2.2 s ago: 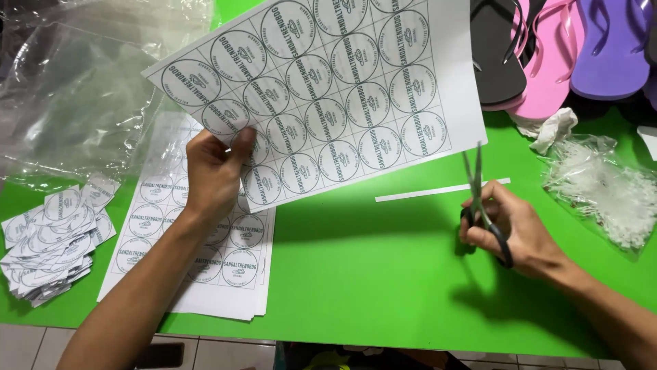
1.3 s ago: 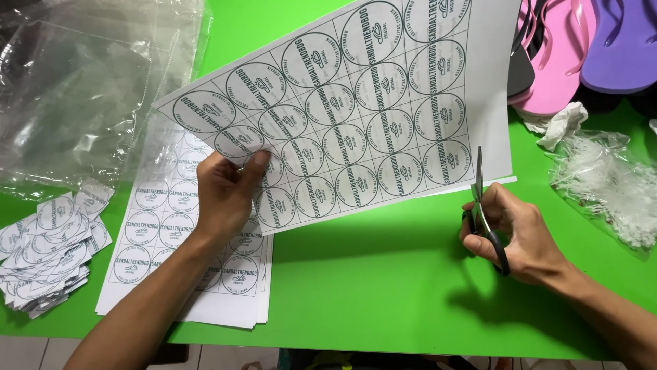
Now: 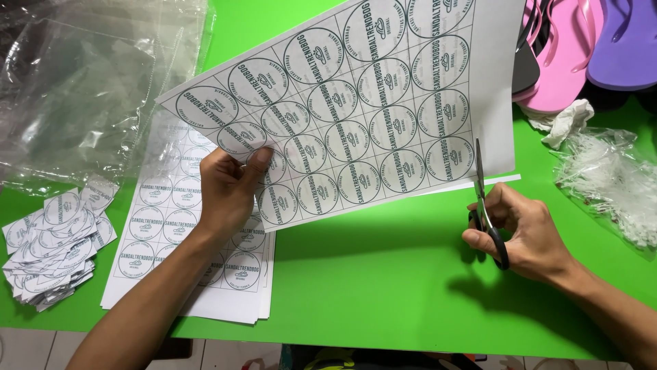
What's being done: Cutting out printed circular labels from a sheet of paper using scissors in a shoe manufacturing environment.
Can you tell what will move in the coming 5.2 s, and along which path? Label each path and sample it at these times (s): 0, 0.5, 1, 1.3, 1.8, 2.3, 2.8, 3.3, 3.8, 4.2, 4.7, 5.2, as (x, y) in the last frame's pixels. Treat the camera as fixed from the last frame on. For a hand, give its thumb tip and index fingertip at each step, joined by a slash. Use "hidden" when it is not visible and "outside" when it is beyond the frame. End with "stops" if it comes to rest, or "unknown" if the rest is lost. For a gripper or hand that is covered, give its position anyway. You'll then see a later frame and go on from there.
printed label sheet: (352, 113) (354, 114) (354, 114) (354, 114) (354, 114) (365, 123) (367, 123) (366, 122) (366, 119) (376, 136) stops
black-handled scissors: (483, 206) (484, 204) (485, 201) (485, 201) (486, 201) (492, 206) (490, 205) (490, 204) (491, 202) (499, 210) stops
left hand: (266, 151)/(270, 145) (268, 153)/(272, 151) (268, 152)/(271, 155) (268, 152)/(271, 153) (268, 152)/(272, 152) (278, 158)/(239, 194) (278, 157)/(245, 193) (278, 158)/(247, 191) (278, 159)/(261, 193) (287, 167)/(247, 195) (287, 167)/(261, 193) (287, 166)/(249, 194)
right hand: (465, 237)/(488, 221) (467, 236)/(486, 220) (467, 233)/(486, 221) (466, 234)/(487, 221) (467, 234)/(489, 222) (472, 234)/(489, 216) (469, 231)/(495, 222) (470, 231)/(494, 220) (470, 231)/(493, 217) (470, 227)/(481, 201) stops

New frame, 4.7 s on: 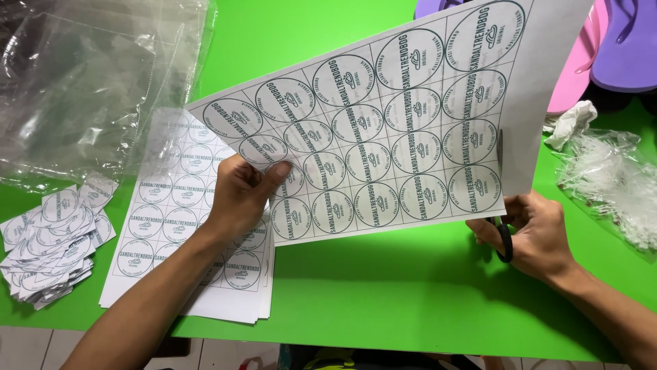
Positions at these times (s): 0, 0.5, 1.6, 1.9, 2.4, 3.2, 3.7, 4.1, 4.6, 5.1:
printed label sheet: (380, 136) (380, 133) (386, 145) (387, 143) (387, 143) (392, 151) (393, 153) (393, 154) (385, 148) (376, 159)
black-handled scissors: (501, 211) (501, 209) (509, 202) (509, 199) (509, 198) (514, 198) (512, 197) (512, 197) (504, 197) (496, 202)
left hand: (289, 166)/(262, 192) (289, 165)/(250, 193) (299, 173)/(260, 201) (298, 173)/(259, 201) (298, 174)/(264, 204) (294, 185)/(280, 194) (305, 179)/(271, 207) (303, 179)/(268, 206) (300, 183)/(265, 200) (297, 170)/(275, 203)
right hand: (474, 227)/(483, 205) (474, 225)/(487, 203) (477, 221)/(488, 214) (476, 221)/(489, 217) (477, 220)/(490, 216) (479, 224)/(503, 212) (479, 224)/(501, 215) (479, 223)/(499, 215) (483, 218)/(512, 231) (474, 228)/(487, 220)

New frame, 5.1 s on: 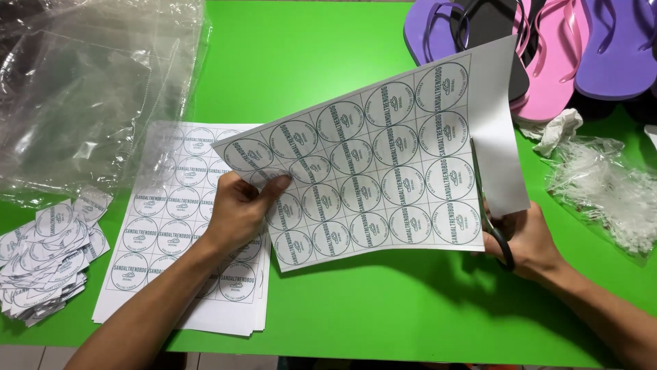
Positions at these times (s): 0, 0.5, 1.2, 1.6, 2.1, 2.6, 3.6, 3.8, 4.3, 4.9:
printed label sheet: (366, 170) (362, 169) (354, 162) (375, 187) (381, 198) stops
black-handled scissors: (486, 210) (484, 228) (485, 216) (494, 213) (496, 210) (499, 207) (496, 202) stops
left hand: (289, 181)/(268, 214) (283, 171)/(260, 211) (279, 169)/(261, 203) (299, 185)/(281, 211) (304, 194)/(286, 222) (307, 195)/(286, 221) (305, 196)/(279, 224) (306, 195)/(285, 222) stops
right hand: (465, 235)/(478, 228) (464, 252)/(451, 239) (464, 246)/(463, 225) (472, 241)/(462, 199) (474, 234)/(486, 219) (475, 232)/(495, 222) (468, 232)/(490, 220) stops

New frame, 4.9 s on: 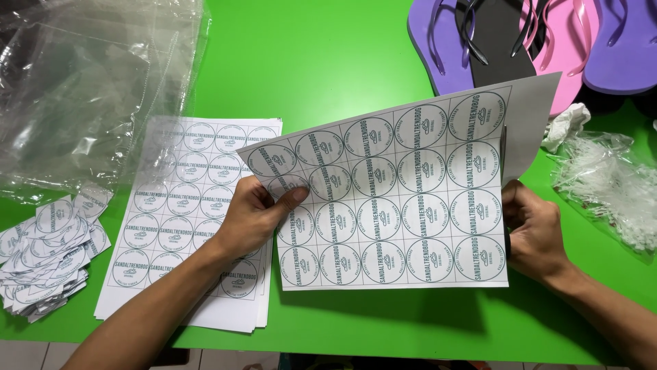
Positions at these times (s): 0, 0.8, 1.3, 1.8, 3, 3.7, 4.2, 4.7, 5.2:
printed label sheet: (387, 194) (388, 205) (391, 208) (391, 208) (394, 220) (393, 220) (371, 165) (398, 149) (370, 196)
black-handled scissors: (504, 197) (507, 198) (510, 195) (510, 196) (517, 186) (517, 186) (539, 190) (563, 162) (497, 138)
wide white paper strip: hidden hidden hidden hidden hidden hidden (564, 153) (512, 169) (467, 182)
left hand: (307, 194)/(291, 219) (311, 198)/(299, 220) (311, 200)/(320, 195) (312, 200)/(320, 192) (318, 209)/(326, 202) (318, 209)/(328, 199) (291, 179)/(300, 177) (213, 197)/(282, 183) (309, 224)/(307, 224)
right hand: (470, 227)/(492, 217) (474, 229)/(498, 215) (475, 226)/(499, 216) (473, 223)/(496, 215) (475, 225)/(503, 214) (474, 222)/(503, 215) (547, 209)/(501, 187) (498, 200)/(496, 164) (476, 190)/(464, 134)

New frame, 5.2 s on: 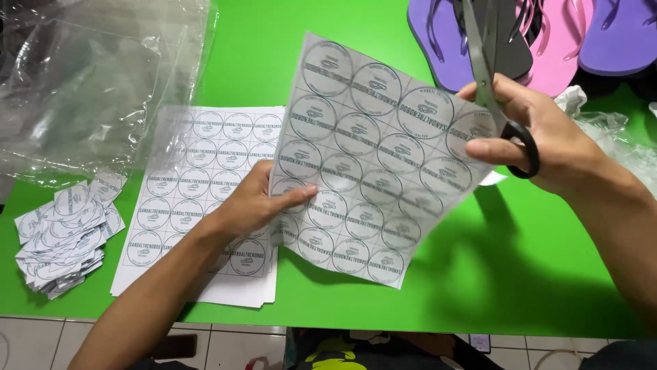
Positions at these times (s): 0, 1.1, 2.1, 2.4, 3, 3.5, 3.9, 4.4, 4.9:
printed label sheet: (372, 164) (314, 95) (304, 95) stops
black-handled scissors: (491, 103) (499, 153) (456, 204) (456, 202) (456, 201) stops
left hand: (315, 192)/(313, 194) (286, 146)/(249, 172) (285, 148)/(239, 184) (286, 149)/(242, 186) (287, 149)/(247, 184) (287, 149)/(247, 183) (288, 150)/(248, 183) (287, 150)/(255, 187) (287, 150)/(248, 185)
right hand: (471, 152)/(460, 103) (485, 179)/(480, 159) (444, 234)/(458, 211) stops

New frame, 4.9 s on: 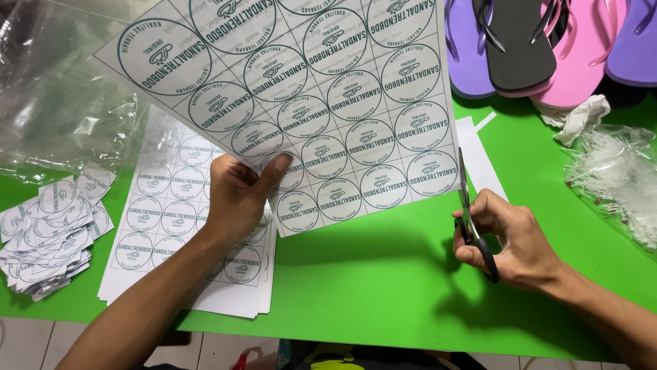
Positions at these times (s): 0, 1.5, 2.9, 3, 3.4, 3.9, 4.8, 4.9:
printed label sheet: (311, 103) (311, 102) (309, 102) (309, 102) (319, 105) (330, 111) stops
left hand: (289, 159)/(245, 197) (289, 159)/(243, 199) (287, 159)/(239, 198) (288, 159)/(237, 199) (293, 165)/(245, 198) (299, 171)/(252, 205) stops

